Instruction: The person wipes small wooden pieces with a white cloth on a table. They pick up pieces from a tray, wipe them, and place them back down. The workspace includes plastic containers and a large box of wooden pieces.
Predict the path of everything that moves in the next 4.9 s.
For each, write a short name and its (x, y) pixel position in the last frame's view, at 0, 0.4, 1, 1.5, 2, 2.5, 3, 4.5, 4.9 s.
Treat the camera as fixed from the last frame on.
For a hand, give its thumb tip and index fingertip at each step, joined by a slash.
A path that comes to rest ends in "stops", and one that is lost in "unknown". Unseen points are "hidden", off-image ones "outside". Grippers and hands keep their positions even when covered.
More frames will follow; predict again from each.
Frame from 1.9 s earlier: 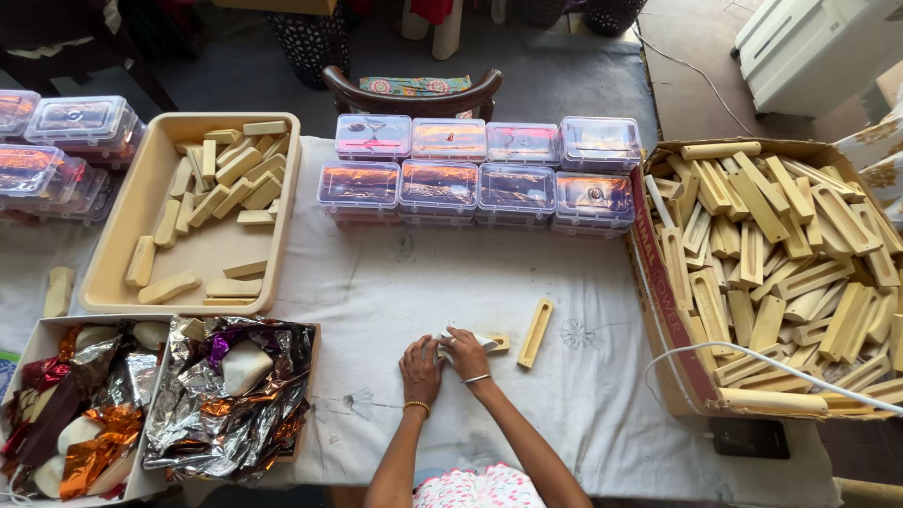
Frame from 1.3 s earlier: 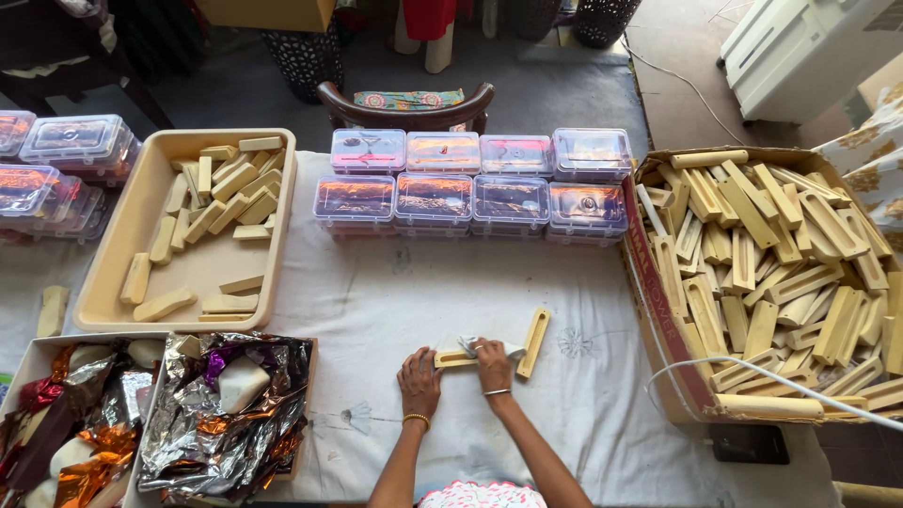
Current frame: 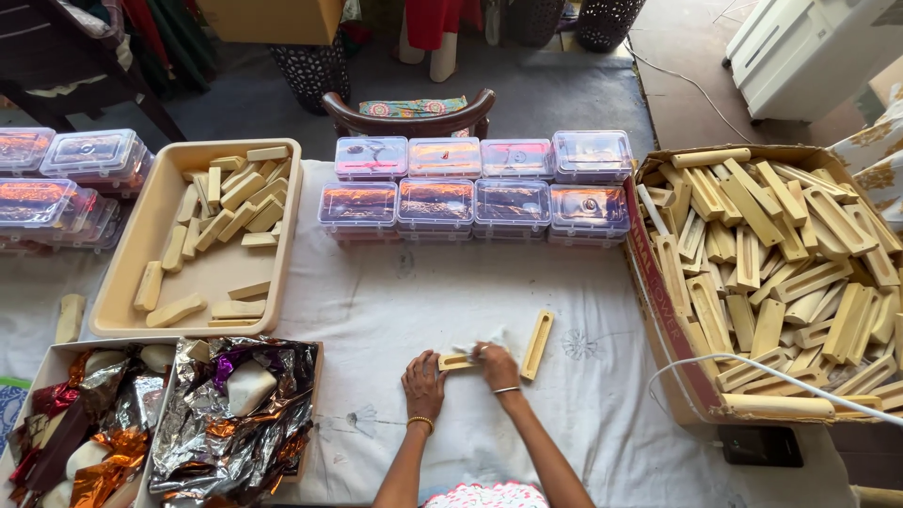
white cloth: (476, 349) (487, 345) (495, 348) (459, 351) (470, 348) (500, 345) (458, 348) (480, 348) (493, 350)
grooved wooden piece: (466, 361) (470, 360) (472, 359) (484, 357) (474, 358) (475, 360) (480, 358) (470, 362) (474, 363)
right hand: (483, 354)/(476, 354) (493, 351)/(485, 350) (501, 352)/(500, 349) (458, 359)/(453, 356) (467, 357)/(465, 358) (509, 353)/(503, 351) (463, 358)/(459, 359) (484, 360)/(477, 359) (497, 355)/(491, 359)

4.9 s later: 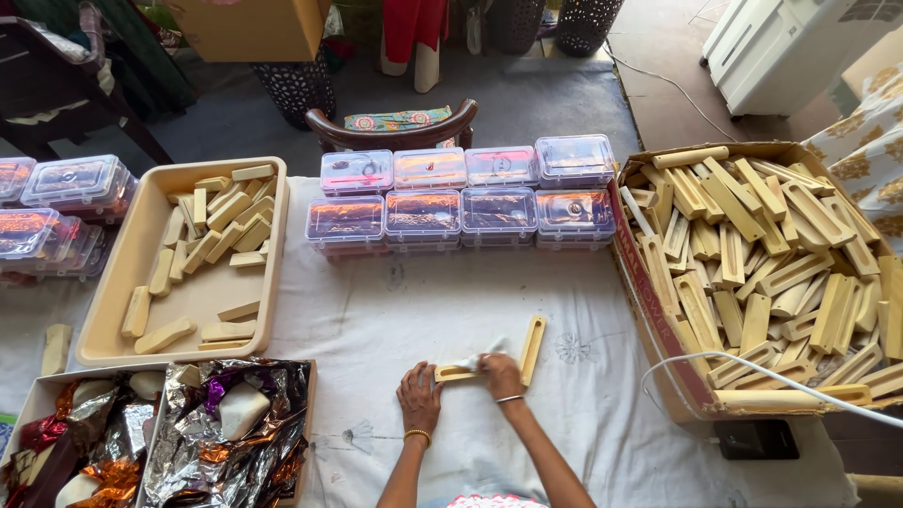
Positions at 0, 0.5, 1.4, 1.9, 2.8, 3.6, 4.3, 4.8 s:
white cloth: (485, 357) (487, 355) (462, 358) (485, 360) (431, 374) (432, 370) (446, 365) (495, 351)
grooved wooden piece: (467, 371) (467, 370) (468, 371) (467, 372) (475, 366) (479, 363) (483, 361) (467, 367)
right hand: (489, 362)/(483, 366) (501, 361)/(495, 361) (466, 370)/(460, 371) (495, 363)/(488, 365) (446, 381)/(435, 363) (448, 376)/(438, 364) (459, 363)/(452, 359) (499, 356)/(490, 350)

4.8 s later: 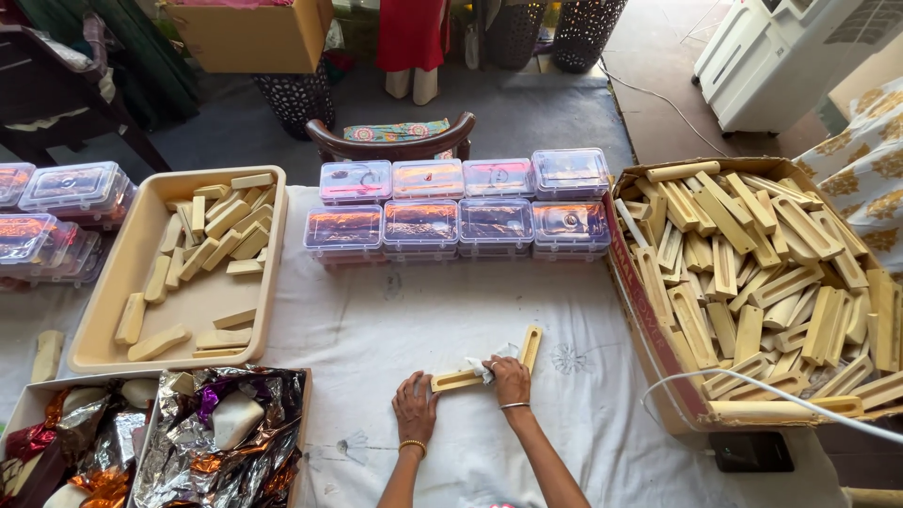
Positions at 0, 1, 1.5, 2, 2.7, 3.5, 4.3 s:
white cloth: (490, 363) (492, 362) (494, 367) (497, 371) (472, 369) (456, 378) (436, 391)
grooved wooden piece: (461, 378) (463, 379) (468, 387) (460, 387) (441, 393) (428, 397) (458, 396)
left hand: (438, 393)/(429, 375) (441, 393)/(430, 375) (438, 380)/(432, 375) (430, 382)/(421, 373) (424, 407)/(412, 389) (409, 404)/(402, 389) (425, 409)/(419, 388)

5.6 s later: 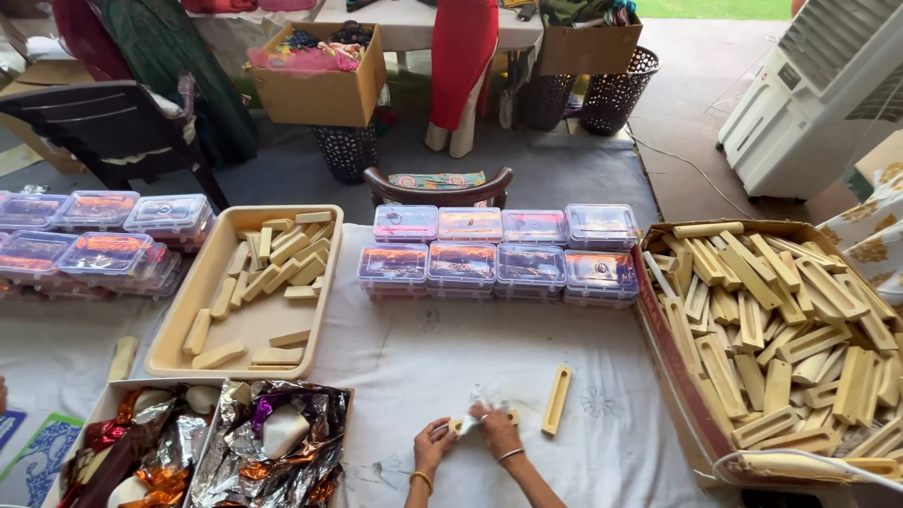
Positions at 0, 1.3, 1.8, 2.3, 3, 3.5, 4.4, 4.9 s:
white cloth: (480, 406) (484, 396) (470, 403) (474, 402) (481, 417) (482, 421) (525, 386) (527, 375)
grooved wooden piece: (480, 421) (493, 396) (485, 385) (486, 385) (483, 404) (491, 405) (506, 421) (509, 411)
left hand: (457, 428)/(451, 414) (488, 430)/(484, 407) (478, 421)/(474, 397) (477, 423)/(473, 400) (475, 439)/(470, 418) (479, 438)/(476, 417) (496, 444)/(494, 429) (501, 436)/(496, 432)
right hand: (481, 427)/(470, 411) (499, 399)/(498, 404) (480, 400)/(478, 410) (482, 402)/(480, 403) (485, 414)/(482, 414) (484, 425)/(482, 421) (523, 390)/(526, 388) (525, 377)/(527, 373)

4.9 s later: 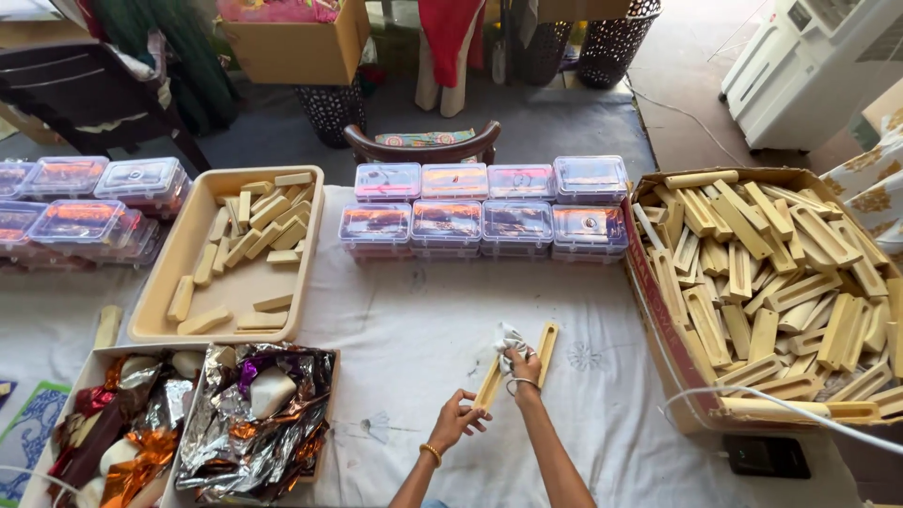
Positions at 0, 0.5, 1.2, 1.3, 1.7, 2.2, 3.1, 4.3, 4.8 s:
white cloth: (512, 344) (507, 337) (483, 342) (463, 356) (475, 336) (486, 336) (490, 345) (492, 355) (469, 371)
grooved wooden piece: (491, 381) (487, 372) (474, 356) (464, 339) (469, 346) (474, 363) (479, 375) (484, 384) (480, 363)
left hand: (482, 406)/(478, 401) (475, 396)/(474, 391) (467, 383)/(462, 379) (460, 375)/(456, 369) (456, 378)/(455, 372) (460, 386)/(457, 382) (464, 400)/(462, 398) (462, 407)/(472, 421) (465, 384)/(470, 406)
right hand: (509, 347)/(512, 343) (503, 339)/(504, 339) (483, 344)/(485, 345) (464, 358)/(464, 358) (475, 342)/(473, 340) (490, 341)/(492, 343) (494, 346)/(496, 350) (512, 352)/(490, 351) (463, 371)/(464, 372)

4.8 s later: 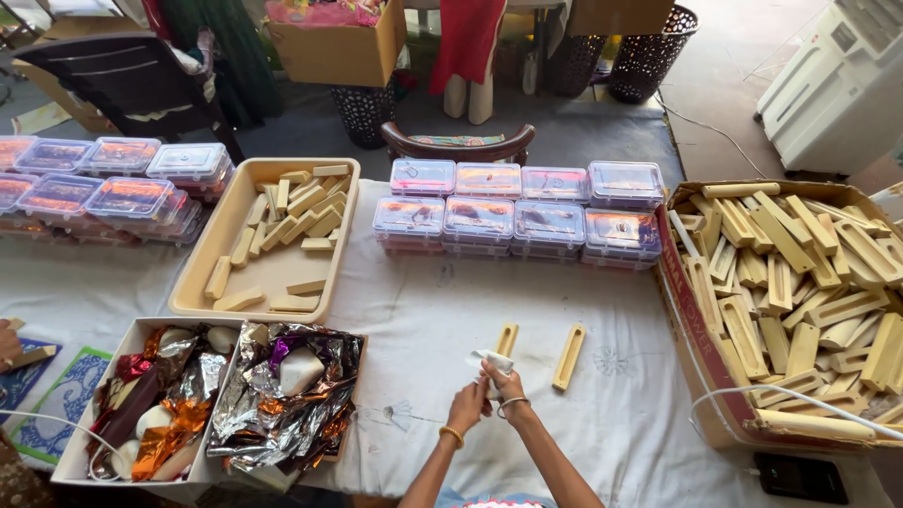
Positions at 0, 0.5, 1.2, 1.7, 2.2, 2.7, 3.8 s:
white cloth: (491, 363) (519, 351) (503, 366) (499, 367) (488, 369) (492, 377) (524, 373)
grooved wooden piece: (501, 356) (500, 385) (507, 377) (510, 363) (496, 364) (499, 385) (504, 397)
left hand: (486, 376)/(489, 398) (483, 386)/(480, 392) (495, 392)/(498, 407) (492, 379)/(493, 405) (483, 385)/(486, 409) (486, 406)/(486, 423) (489, 403)/(495, 422)
right hand: (485, 361)/(485, 363) (521, 342)/(517, 350) (498, 362)/(495, 366) (487, 368)/(484, 384) (476, 372)/(480, 382) (483, 376)/(499, 374) (546, 343)/(533, 356)

